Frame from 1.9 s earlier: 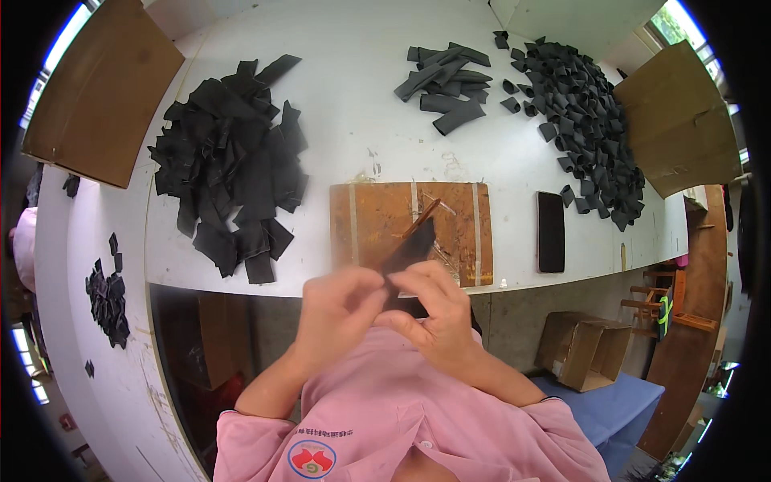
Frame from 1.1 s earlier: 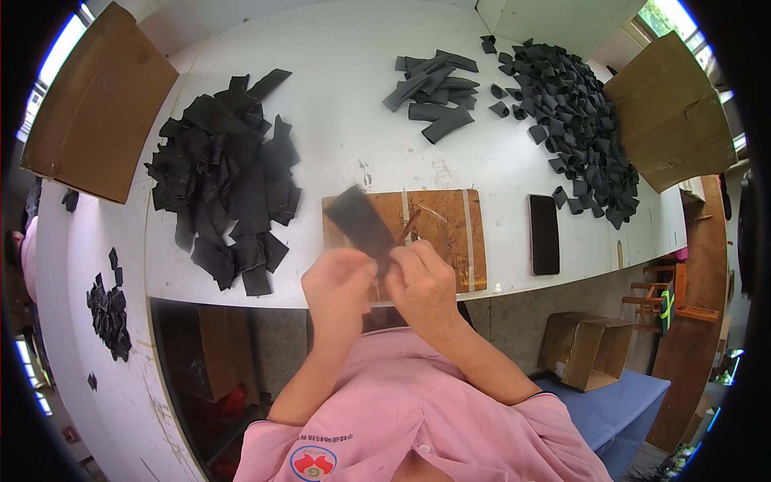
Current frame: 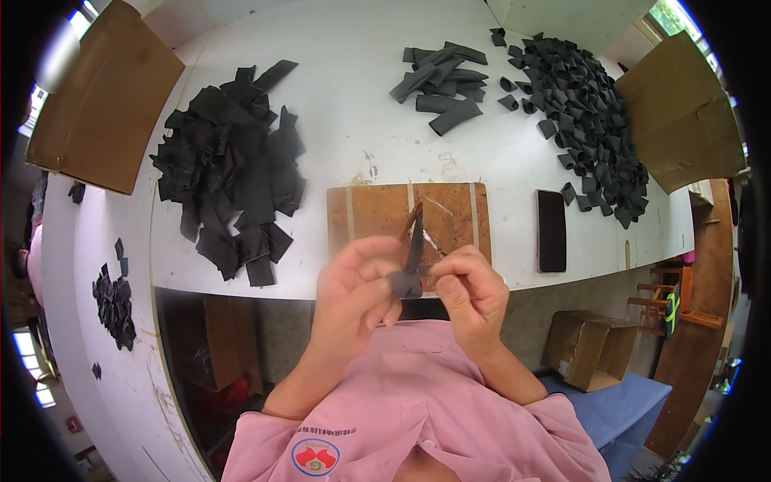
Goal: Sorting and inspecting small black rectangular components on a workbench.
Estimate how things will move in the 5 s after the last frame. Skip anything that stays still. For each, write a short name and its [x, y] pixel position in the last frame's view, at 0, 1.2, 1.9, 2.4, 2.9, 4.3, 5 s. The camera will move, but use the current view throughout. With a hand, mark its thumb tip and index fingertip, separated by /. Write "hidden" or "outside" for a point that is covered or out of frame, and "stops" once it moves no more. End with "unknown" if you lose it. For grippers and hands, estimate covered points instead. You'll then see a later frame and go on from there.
black fabric sleeve: [411, 265] [401, 328] [373, 270] [371, 276] [397, 235] [406, 218] [383, 228]
left hand: [386, 280]/[390, 238] [369, 342]/[411, 280] [372, 237]/[411, 182] [347, 240]/[399, 173] [380, 223]/[394, 199] [426, 226]/[422, 215] [346, 207]/[363, 210]
right hand: [439, 274]/[441, 273] [410, 297]/[416, 292] [409, 231]/[434, 225] [404, 232]/[422, 235] [413, 218]/[416, 230] [410, 243]/[416, 229] [402, 240]/[421, 234]

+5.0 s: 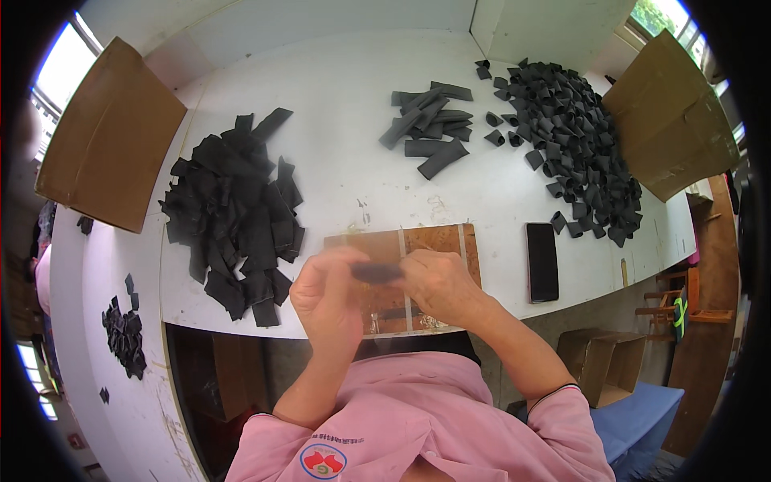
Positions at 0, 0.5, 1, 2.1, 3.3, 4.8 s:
black fabric sleeve: [377, 272] [431, 97] [408, 120] stops
black fabric sleeve: hidden hidden [316, 267] [324, 299] [370, 305] [389, 323]
left hand: [336, 262]/[352, 264] [307, 220]/[289, 208] [322, 286]/[321, 273] [310, 307]/[317, 289] [359, 308]/[358, 309] [375, 315]/[371, 296]
right hand: [392, 285]/[410, 279] [458, 142]/[451, 152] [366, 317]/[371, 317] [344, 310]/[347, 304] [384, 313]/[385, 303] [401, 312]/[405, 315]

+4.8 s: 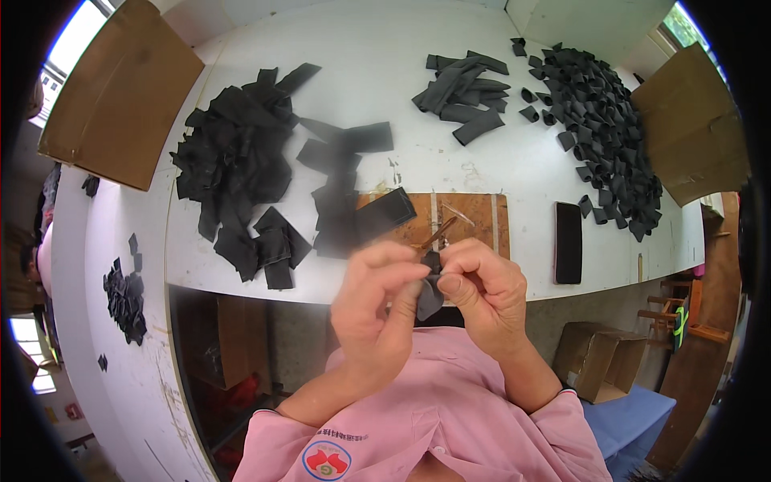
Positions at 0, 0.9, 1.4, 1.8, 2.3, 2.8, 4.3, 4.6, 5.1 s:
black fabric sleeve: [429, 289] [423, 234] [393, 223] [458, 231] [459, 235] [415, 225] [465, 103] stops
black fabric sleeve: [367, 137] [367, 137] [367, 137] [367, 137] [367, 137] [367, 137] [384, 276] [399, 270] [375, 265]
left hand: [414, 280]/[412, 258] [414, 234]/[411, 214] [382, 214]/[389, 210] [479, 245]/[465, 232] [470, 236]/[462, 228] [385, 220]/[396, 216] [407, 313]/[412, 313] [400, 292]/[392, 290] [386, 283]/[385, 281]
right hand: [442, 278]/[447, 281] [430, 220]/[431, 238] [432, 249]/[451, 231] [441, 255]/[448, 242] [437, 250]/[445, 241] [435, 249]/[451, 238] [391, 272]/[403, 268] [396, 278]/[407, 265] [394, 300]/[399, 275]

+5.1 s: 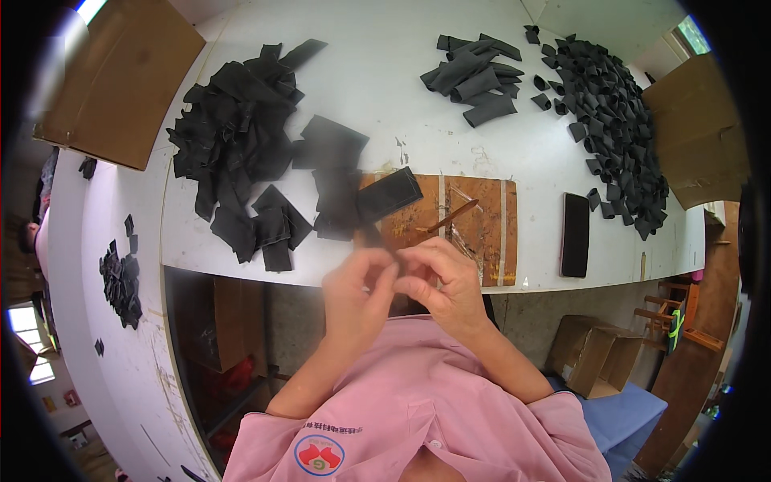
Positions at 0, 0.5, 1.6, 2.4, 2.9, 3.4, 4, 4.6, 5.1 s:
black fabric sleeve: [381, 247] [397, 235] [477, 281] [431, 214] [419, 205] [448, 219] [454, 221] [437, 198] [474, 173]
black fabric sleeve: [335, 140] [335, 140] [335, 140] [335, 140] [335, 140] [335, 140] [335, 140] [335, 140] [319, 107]
left hand: [392, 266]/[391, 265] [392, 279]/[383, 254] [451, 248]/[491, 192] [428, 213]/[428, 191] [428, 221]/[428, 203] [472, 228]/[474, 209] [465, 214]/[461, 203] [380, 165]/[382, 152] [302, 125]/[301, 130]
right hand: [400, 285]/[406, 259] [416, 263]/[415, 261] [497, 205]/[491, 232] [450, 196]/[450, 215] [438, 233]/[459, 230] [441, 235]/[445, 221] [440, 231]/[447, 221] [449, 229]/[470, 230] [417, 280]/[419, 279]

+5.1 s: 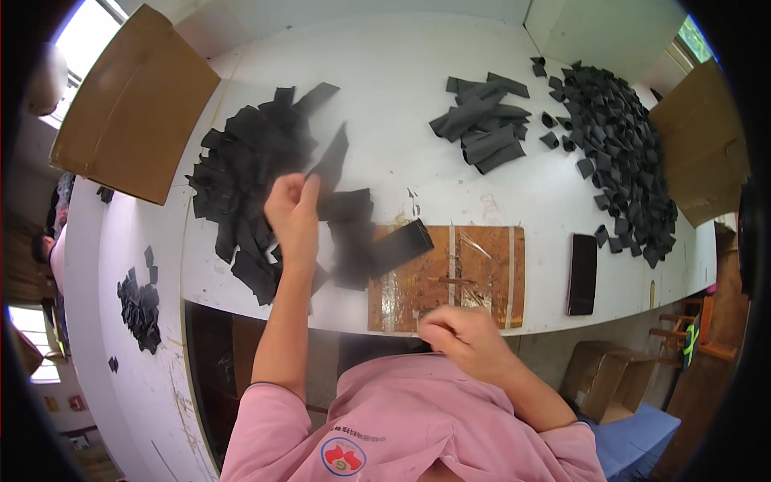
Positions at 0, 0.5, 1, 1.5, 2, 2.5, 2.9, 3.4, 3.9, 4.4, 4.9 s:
black fabric sleeve: [480, 223] [514, 197] stops
black fabric sleeve: [330, 160] [407, 288] [407, 312] [391, 302] [407, 304] [421, 332] [438, 289] [426, 322] [432, 308] [466, 303] [442, 236]
left hand: [314, 181]/[313, 185] [370, 305]/[370, 299] [386, 315]/[389, 316] [379, 306]/[381, 301] [411, 317]/[407, 310] [378, 299]/[380, 297] [421, 317]/[421, 312] [421, 336]/[426, 307] [421, 308]/[418, 296] [428, 292]/[475, 244] [423, 219]/[425, 201]
right hand: [425, 332]/[427, 330] [400, 302]/[408, 299] [427, 322]/[426, 311] [419, 319]/[422, 310] [428, 312]/[428, 303] [445, 349]/[439, 351] [443, 315]/[439, 321] [438, 303]/[435, 314] [443, 309]/[450, 309] [487, 295]/[493, 299] [453, 228]/[456, 252]

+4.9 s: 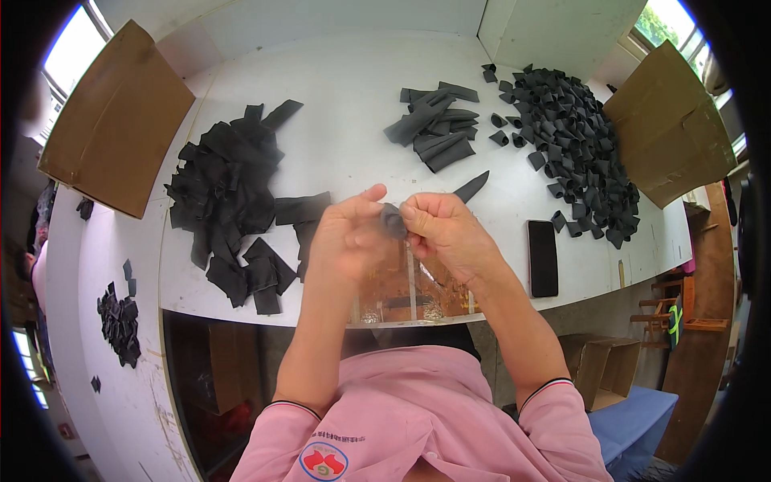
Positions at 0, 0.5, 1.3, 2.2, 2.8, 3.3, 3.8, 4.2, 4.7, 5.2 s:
black fabric sleeve: [392, 222] [383, 211] [388, 247] [401, 257] [420, 259] [416, 257] [390, 259] [471, 126] [422, 135] [422, 135]
black fabric sleeve: [302, 208] [302, 208] [302, 208] [302, 208] [302, 208] [302, 208] [302, 208] [302, 208] [287, 219] [354, 282]
left hand: [373, 207]/[375, 193] [359, 199]/[368, 189] [370, 240]/[384, 223] [385, 263]/[385, 262] [422, 262]/[422, 246] [425, 261]/[425, 249] [355, 245]/[370, 242] [310, 203]/[309, 188] [304, 238]/[309, 234] [311, 269]/[323, 264]
right hand: [398, 211]/[403, 233] [392, 202]/[400, 229] [400, 227]/[404, 247] [410, 267]/[424, 265] [406, 273]/[412, 256] [402, 271]/[404, 258] [397, 277]/[415, 271] [430, 175]/[449, 172] [351, 309]/[359, 299] [346, 292]/[350, 281]

